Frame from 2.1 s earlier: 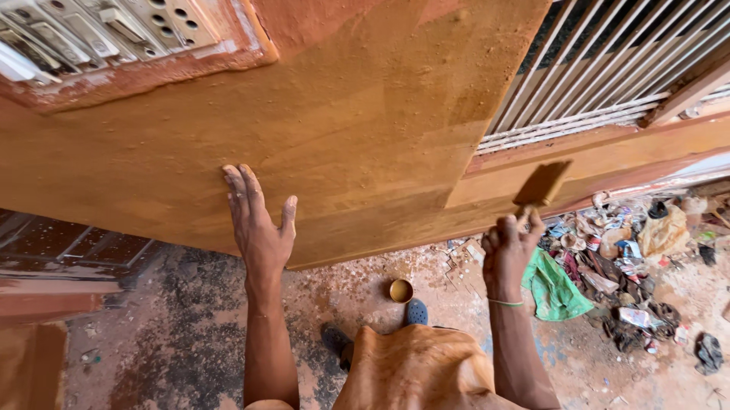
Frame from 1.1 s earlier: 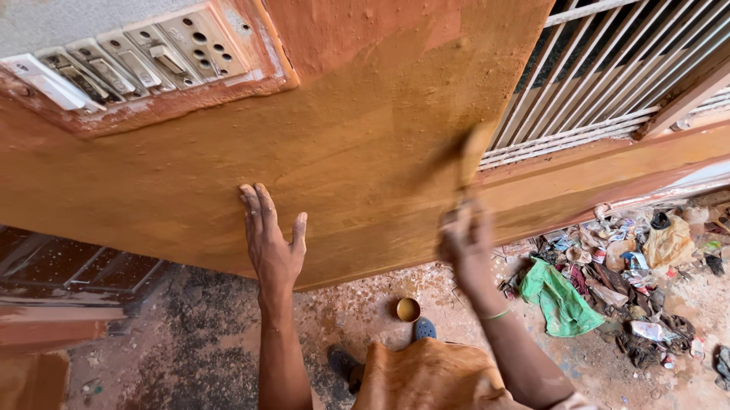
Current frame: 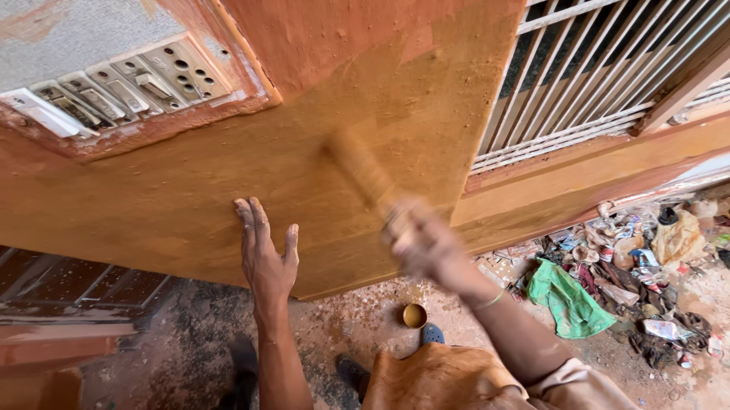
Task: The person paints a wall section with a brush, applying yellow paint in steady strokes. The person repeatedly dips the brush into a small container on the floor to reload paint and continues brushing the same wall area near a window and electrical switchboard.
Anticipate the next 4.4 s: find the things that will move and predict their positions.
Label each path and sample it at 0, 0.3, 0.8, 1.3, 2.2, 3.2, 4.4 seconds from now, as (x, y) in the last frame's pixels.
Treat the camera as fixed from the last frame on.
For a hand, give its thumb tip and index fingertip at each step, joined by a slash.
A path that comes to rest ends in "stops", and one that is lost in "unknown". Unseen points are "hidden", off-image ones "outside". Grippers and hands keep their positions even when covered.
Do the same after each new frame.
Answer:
wide paintbrush coated in yellow paint: (372, 186) (559, 122) (353, 246) (546, 128) (492, 123) (352, 184) (308, 268)
left hand: (294, 226)/(252, 198) (295, 231)/(253, 201) (293, 229)/(250, 200) (294, 232)/(249, 203) (294, 230)/(246, 203) (231, 263)/(186, 234) (183, 283)/(141, 251)
right hand: (413, 226)/(395, 211) (547, 180)/(565, 143) (383, 278)/(371, 243) (525, 208)/(546, 160) (494, 212)/(502, 161) (364, 240)/(368, 210) (308, 296)/(312, 271)

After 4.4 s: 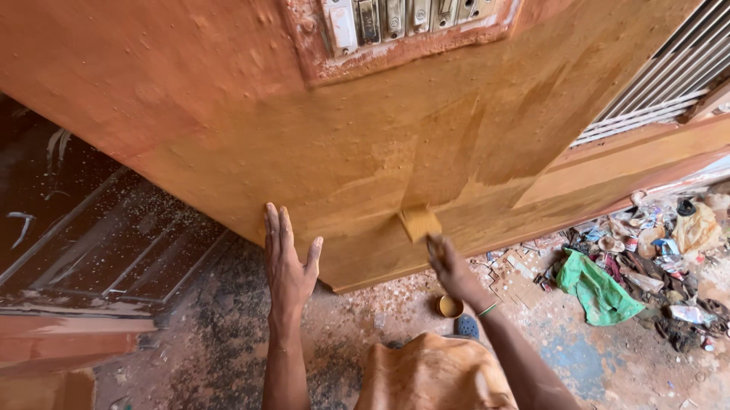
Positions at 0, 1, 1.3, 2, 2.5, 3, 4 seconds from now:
wide paintbrush coated in yellow paint: (423, 227) (362, 193) (341, 188) (419, 186) (458, 228) (402, 243) (490, 195)
left hand: (320, 237)/(280, 205) (315, 238)/(281, 205) (313, 238)/(282, 206) (317, 235)/(278, 203) (326, 236)/(288, 208) (383, 240)/(352, 215) (415, 220)/(379, 196)
right hand: (427, 254)/(426, 230) (391, 251)/(386, 213) (362, 236)/(368, 200) (422, 243)/(431, 207) (460, 261)/(467, 242) (420, 266)/(422, 256) (500, 232)/(501, 223)

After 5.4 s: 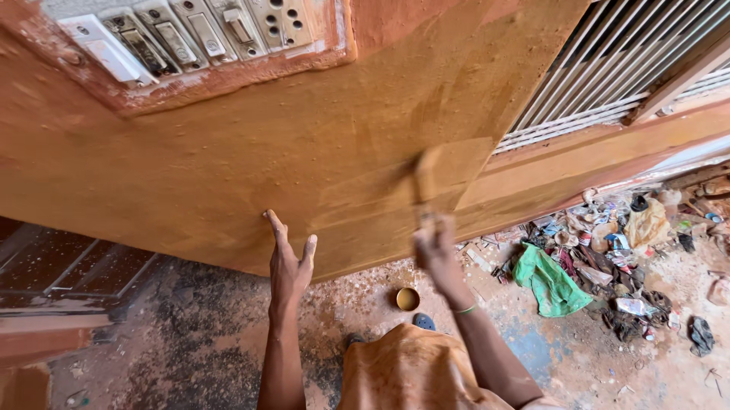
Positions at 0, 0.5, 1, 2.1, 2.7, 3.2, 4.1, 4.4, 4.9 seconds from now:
wide paintbrush coated in yellow paint: (424, 188) (518, 176) (370, 207) (476, 164) (292, 207) (445, 187) (383, 205) (257, 277) (393, 228)
left hand: (314, 236)/(266, 211) (308, 235)/(262, 208) (310, 231)/(266, 203) (278, 239)/(233, 216) (273, 243)/(236, 218) (260, 249)/(225, 226) (212, 260)/(182, 237) (221, 260)/(194, 233) (265, 271)/(241, 244)
right hand: (421, 237)/(426, 227) (496, 206)/(510, 194) (400, 246)/(400, 224) (471, 212)/(473, 194) (319, 258)/(314, 235) (419, 230)/(427, 224) (368, 241)/(368, 250) (286, 293)/(285, 283) (377, 262)/(385, 254)

